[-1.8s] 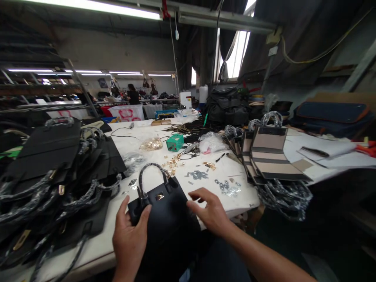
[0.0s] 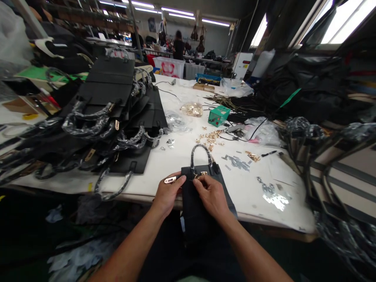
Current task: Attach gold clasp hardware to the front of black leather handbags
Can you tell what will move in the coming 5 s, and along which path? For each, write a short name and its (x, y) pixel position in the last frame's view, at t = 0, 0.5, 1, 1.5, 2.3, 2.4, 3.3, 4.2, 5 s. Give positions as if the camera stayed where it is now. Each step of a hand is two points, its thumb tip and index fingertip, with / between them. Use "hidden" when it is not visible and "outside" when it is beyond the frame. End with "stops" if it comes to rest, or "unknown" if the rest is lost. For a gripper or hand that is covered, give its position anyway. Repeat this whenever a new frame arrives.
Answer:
black leather handbag panel with handles: (203, 202) (200, 201) (200, 205) (198, 205) (200, 204) (200, 203) (203, 192) (207, 193) (206, 196)
small gold strap fitting: (196, 177) (192, 177) (192, 176) (188, 177) (190, 175) (189, 175) (190, 174) hidden (192, 180)
small gold strap fitting: hidden hidden hidden hidden hidden hidden hidden (258, 158) (228, 181)
left hand: (186, 177)/(185, 171) (185, 178)/(185, 172) (186, 178)/(186, 173) (185, 179)/(185, 174) (186, 179)/(187, 175) (185, 179)/(186, 174) (188, 173)/(185, 168) (198, 174)/(201, 165) (217, 173)/(220, 173)
right hand: (197, 181)/(196, 186) (193, 181)/(194, 187) (192, 180)/(192, 176) (190, 179)/(187, 176) (190, 178)/(191, 176) (191, 179)/(190, 178) (256, 162)/(255, 159) (258, 164)/(254, 162) (229, 186)/(226, 176)

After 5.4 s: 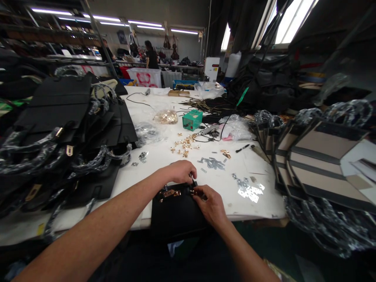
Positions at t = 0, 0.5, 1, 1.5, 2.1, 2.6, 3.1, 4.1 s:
black leather handbag panel with handles: (178, 211) (178, 214) (181, 213) (182, 217) (183, 217) (182, 218) stops
small gold strap fitting: (162, 200) (162, 202) (163, 205) (163, 207) (164, 207) (164, 208) (163, 210) hidden
small gold strap fitting: (193, 192) (197, 190) (201, 188) (198, 193) (198, 194) (200, 194) (196, 195) hidden
left hand: (191, 182)/(196, 180) (210, 185)/(208, 176) (192, 190)/(186, 186) (192, 194)/(188, 192) (193, 195)/(193, 191) (192, 195)/(194, 191) (193, 196)/(194, 193) (191, 199)/(194, 199)
right hand: (196, 196)/(193, 191) (193, 201)/(188, 199) (201, 189)/(201, 186) (201, 196)/(200, 194) (200, 197)/(198, 195) (201, 197)/(199, 193) (199, 198)/(196, 193) (200, 200)/(199, 194)

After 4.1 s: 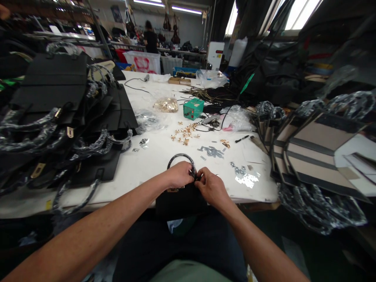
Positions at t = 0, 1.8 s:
black leather handbag panel with handles: (181, 200) (235, 209)
right hand: (199, 184)/(199, 178) (281, 221)/(250, 201)

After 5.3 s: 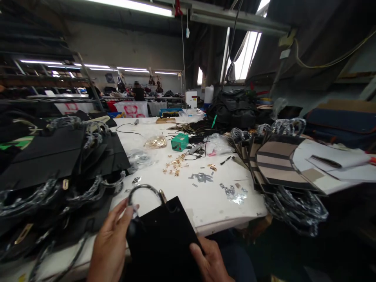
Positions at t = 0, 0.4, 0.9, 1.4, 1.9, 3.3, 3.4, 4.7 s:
black leather handbag panel with handles: (163, 243) (177, 225) (173, 214) (177, 217) (172, 229) (165, 236) stops
small gold strap fitting: hidden hidden hidden (207, 168) (169, 199) (156, 213) (154, 215) (154, 211)
right hand: (191, 244)/(191, 256) (201, 225)/(200, 237) (214, 166)/(216, 167) (206, 169)/(208, 170) (170, 200)/(170, 198) (158, 214)/(159, 214) (157, 215)/(158, 215) (155, 212)/(156, 211)

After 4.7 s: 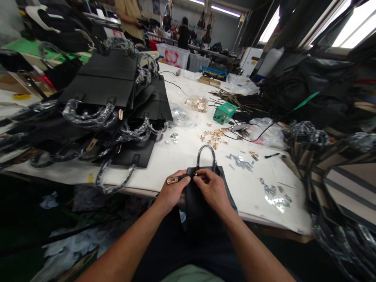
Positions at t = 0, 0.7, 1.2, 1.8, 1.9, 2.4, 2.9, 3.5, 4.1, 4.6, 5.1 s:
black leather handbag panel with handles: (204, 202) (203, 199) (204, 199) (203, 198) (203, 198) (208, 195) (212, 193) (219, 189) (215, 194) (215, 203) (216, 203)
small gold strap fitting: (195, 175) (196, 173) (194, 177) (195, 177) (196, 179) (198, 177) (200, 175) hidden hidden (201, 189) (198, 191)
small gold strap fitting: hidden hidden hidden hidden hidden hidden hidden (256, 152) (240, 182) (228, 186) (230, 183)
left hand: (191, 177)/(194, 172) (192, 177)/(195, 177) (193, 180)/(194, 183) (193, 179)/(196, 176) (193, 178)/(197, 175) unknown
right hand: (197, 176)/(196, 174) (197, 176)/(196, 176) (197, 180)/(193, 180) (197, 177)/(197, 176) (198, 176)/(197, 177) (198, 234)/(190, 213) unknown

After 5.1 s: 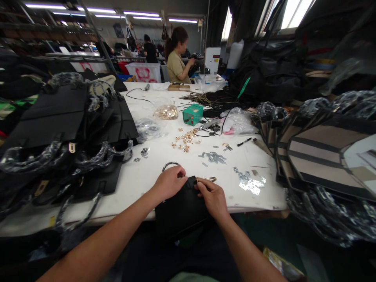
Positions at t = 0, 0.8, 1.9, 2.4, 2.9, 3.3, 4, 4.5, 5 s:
black leather handbag panel with handles: (183, 209) (180, 214) (184, 215) (175, 202) (185, 202) (181, 202) (185, 197) (187, 193) (182, 197)
gold twist clasp: hidden hidden hidden hidden hidden hidden (183, 150) (159, 190) (159, 188)
left hand: (188, 176)/(187, 176) (187, 192)/(182, 191) (189, 192)/(186, 191) (189, 197)/(186, 190) (169, 209)/(166, 190) (165, 196)/(165, 185) unknown
right hand: (199, 183)/(195, 180) (197, 187)/(195, 187) (196, 188)/(194, 184) unknown

